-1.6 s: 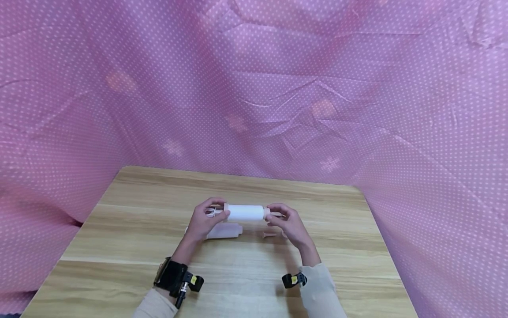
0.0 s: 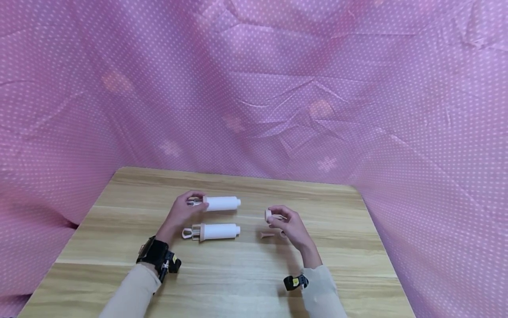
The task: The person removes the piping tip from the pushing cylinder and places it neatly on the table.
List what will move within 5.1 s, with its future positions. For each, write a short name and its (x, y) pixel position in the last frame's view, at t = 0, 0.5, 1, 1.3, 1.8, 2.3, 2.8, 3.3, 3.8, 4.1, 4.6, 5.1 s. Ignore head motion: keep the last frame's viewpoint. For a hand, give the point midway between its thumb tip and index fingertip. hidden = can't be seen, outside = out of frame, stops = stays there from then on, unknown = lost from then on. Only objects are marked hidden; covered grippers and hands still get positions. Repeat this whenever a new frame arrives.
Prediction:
beige screw ring: (268, 215) (267, 215) (267, 216) (266, 216) (265, 214) (263, 214) (260, 218) (253, 221) stops
slender beige piping tip: (276, 216) (276, 216) (276, 217) (275, 217) (274, 215) (271, 214) (269, 219) (262, 222) (260, 222) (260, 222) (259, 226) (256, 224)
left hand: (203, 199) (204, 200) (206, 202) (206, 202) (204, 197) (210, 197) (231, 209) (245, 213) (248, 218) stops
right hand: (265, 214) (264, 214) (264, 215) (263, 215) (262, 213) (259, 213) (256, 217) (250, 220) (248, 220) (248, 221) (251, 225) (253, 225)

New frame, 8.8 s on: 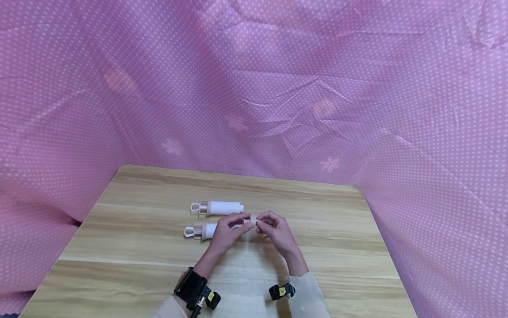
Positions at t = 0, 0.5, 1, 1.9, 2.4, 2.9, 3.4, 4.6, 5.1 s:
beige screw ring: (253, 221) (254, 223) (254, 223) (253, 222) (255, 223) (260, 222) (265, 219) (276, 216) (279, 215)
slender beige piping tip: (248, 221) (249, 223) (248, 223) (247, 221) (248, 221) (252, 218) (254, 217) (264, 212) (266, 211)
left hand: (248, 220) (248, 222) (248, 221) (246, 219) (246, 220) (247, 218) (247, 216) (257, 210) (260, 209)
right hand: (254, 221) (254, 222) (251, 221) (251, 220) (253, 220) (257, 219) (262, 218) (272, 214) (276, 214)

